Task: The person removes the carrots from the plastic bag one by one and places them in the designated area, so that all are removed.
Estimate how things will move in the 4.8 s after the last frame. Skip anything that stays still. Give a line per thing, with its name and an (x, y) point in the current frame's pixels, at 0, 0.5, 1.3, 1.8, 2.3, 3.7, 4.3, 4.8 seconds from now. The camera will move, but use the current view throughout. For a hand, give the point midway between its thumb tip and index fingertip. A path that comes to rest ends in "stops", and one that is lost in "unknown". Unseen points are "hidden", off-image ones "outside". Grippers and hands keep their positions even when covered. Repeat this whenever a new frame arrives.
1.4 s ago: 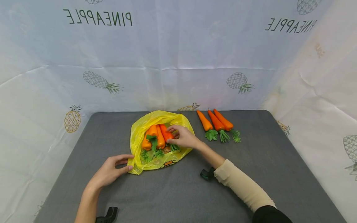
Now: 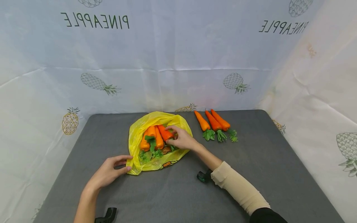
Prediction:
red-orange carrot with green stalks: (166, 134) (169, 132) (202, 120) (218, 113) (229, 115) (229, 119) stops
right hand: (164, 136) (171, 136) (207, 124) (223, 117) (232, 118) (235, 124) (237, 120) (227, 117)

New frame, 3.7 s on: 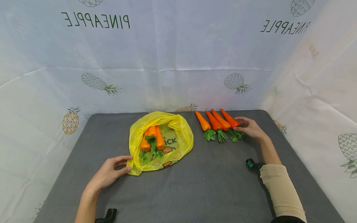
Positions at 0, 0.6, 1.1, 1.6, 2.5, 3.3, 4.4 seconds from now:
right hand: (235, 124) (237, 120) (228, 117) (212, 116) (182, 119) (159, 123) (147, 134)

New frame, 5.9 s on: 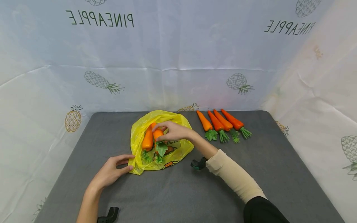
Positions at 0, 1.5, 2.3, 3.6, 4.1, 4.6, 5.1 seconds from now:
orange carrot with broad leaves: (157, 133) (191, 113) (196, 119) stops
right hand: (153, 137) (191, 116) (195, 122) (195, 126) (199, 124) (193, 124) (179, 129)

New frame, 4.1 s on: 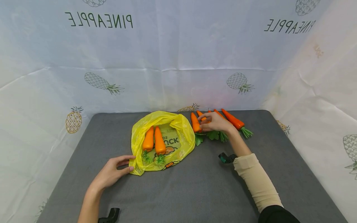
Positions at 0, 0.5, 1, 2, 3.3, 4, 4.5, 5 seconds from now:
orange carrot with frilly leaves: (160, 141) (160, 141) (160, 141) (160, 141) (159, 141) (160, 139) (162, 137) (167, 136)
right hand: (199, 124) (193, 124) (179, 130) (160, 141) (155, 150) (155, 148) (158, 145) (165, 145)

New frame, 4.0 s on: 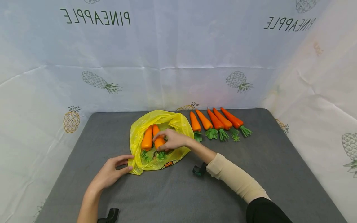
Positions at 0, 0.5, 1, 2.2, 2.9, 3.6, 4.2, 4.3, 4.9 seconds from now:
orange carrot with frilly leaves: (158, 139) (161, 137) (166, 136) (196, 137) (203, 154) stops
right hand: (154, 147) (157, 145) (164, 145) (195, 146) (202, 163) (204, 165) (206, 162) (206, 160) (203, 149)

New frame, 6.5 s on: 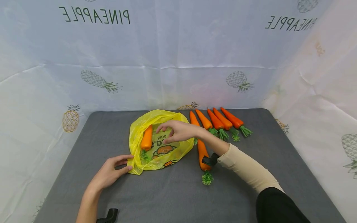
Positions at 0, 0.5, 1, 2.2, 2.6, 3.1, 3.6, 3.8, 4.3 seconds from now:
orange carrot with frilly leaves: (147, 139) (147, 139) (147, 139) (153, 137) (157, 138) (164, 134) (177, 130) (185, 129) hidden
right hand: (158, 140) (148, 140) (143, 146) (151, 148) (155, 148) (163, 144) (178, 141) (187, 140) unknown

